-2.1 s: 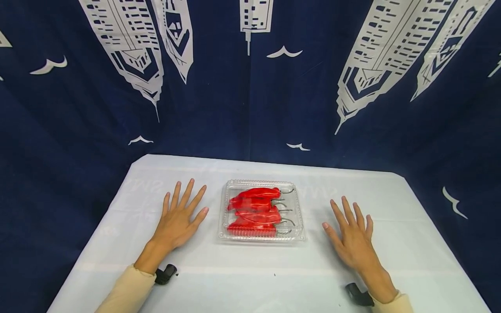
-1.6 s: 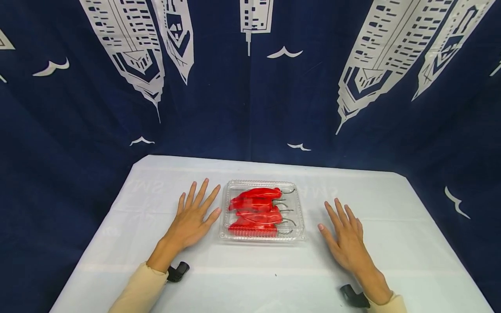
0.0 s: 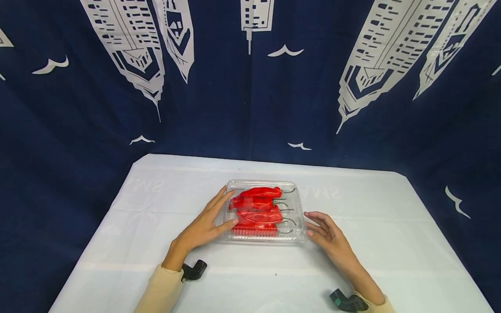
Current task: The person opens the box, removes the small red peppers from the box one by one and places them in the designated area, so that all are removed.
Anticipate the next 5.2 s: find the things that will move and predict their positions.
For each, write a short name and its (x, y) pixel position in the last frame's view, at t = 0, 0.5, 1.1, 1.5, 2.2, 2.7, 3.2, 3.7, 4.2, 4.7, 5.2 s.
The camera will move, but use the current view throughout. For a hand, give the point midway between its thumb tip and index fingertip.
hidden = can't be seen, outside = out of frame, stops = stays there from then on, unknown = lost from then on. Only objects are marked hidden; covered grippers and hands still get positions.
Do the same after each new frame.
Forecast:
right hand: (314, 223) (313, 225) (311, 228) (310, 229) (308, 231) (307, 233) stops

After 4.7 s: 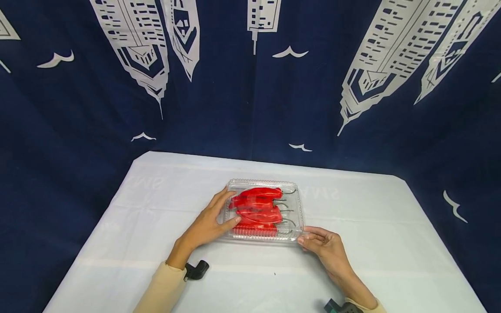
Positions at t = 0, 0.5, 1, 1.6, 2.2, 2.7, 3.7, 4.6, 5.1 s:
right hand: (306, 235) (306, 236) (305, 237) (305, 238) (306, 236) (310, 232) (314, 220) (307, 214) (305, 216)

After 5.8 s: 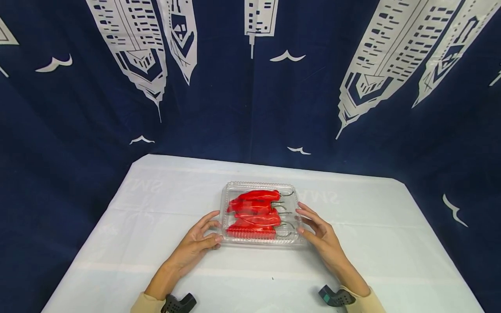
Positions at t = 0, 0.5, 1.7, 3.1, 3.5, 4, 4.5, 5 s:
left hand: (225, 224) (228, 225) (231, 229) (233, 232) stops

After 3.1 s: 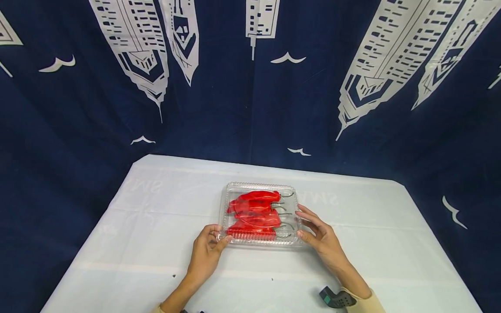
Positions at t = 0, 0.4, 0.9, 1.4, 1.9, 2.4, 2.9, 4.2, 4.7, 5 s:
left hand: (233, 233) (232, 232) (232, 234) (232, 234) (232, 234) (231, 233) (231, 225) (231, 224) (230, 221) (232, 219)

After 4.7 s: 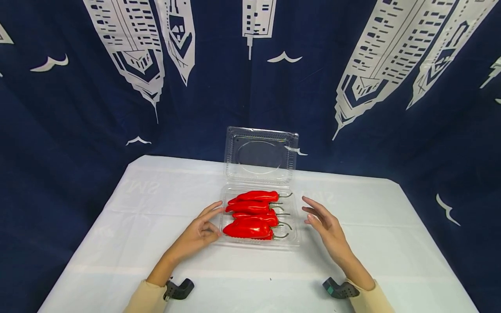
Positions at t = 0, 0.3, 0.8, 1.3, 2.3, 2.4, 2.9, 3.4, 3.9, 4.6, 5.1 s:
small red pepper: (249, 229) (249, 229) (249, 229) (249, 229) (249, 229) (249, 229) (249, 230) (248, 230) (249, 230) (249, 228) (257, 221)
right hand: (311, 207) (305, 205) (285, 209) (266, 219) (249, 230) (249, 230) (249, 230) (247, 231) (248, 230) (249, 226) (256, 220)

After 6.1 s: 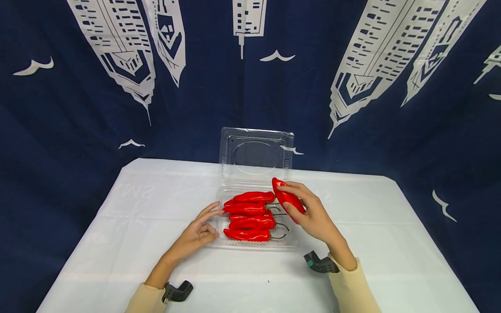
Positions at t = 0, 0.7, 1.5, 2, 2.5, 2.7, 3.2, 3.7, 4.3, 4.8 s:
small red pepper: (289, 199) (311, 195) (313, 198) (312, 202) (311, 206) stops
right hand: (286, 197) (309, 189) (312, 193) (312, 197) (311, 200) (310, 201) (309, 203) (310, 201) (312, 197) (306, 196)

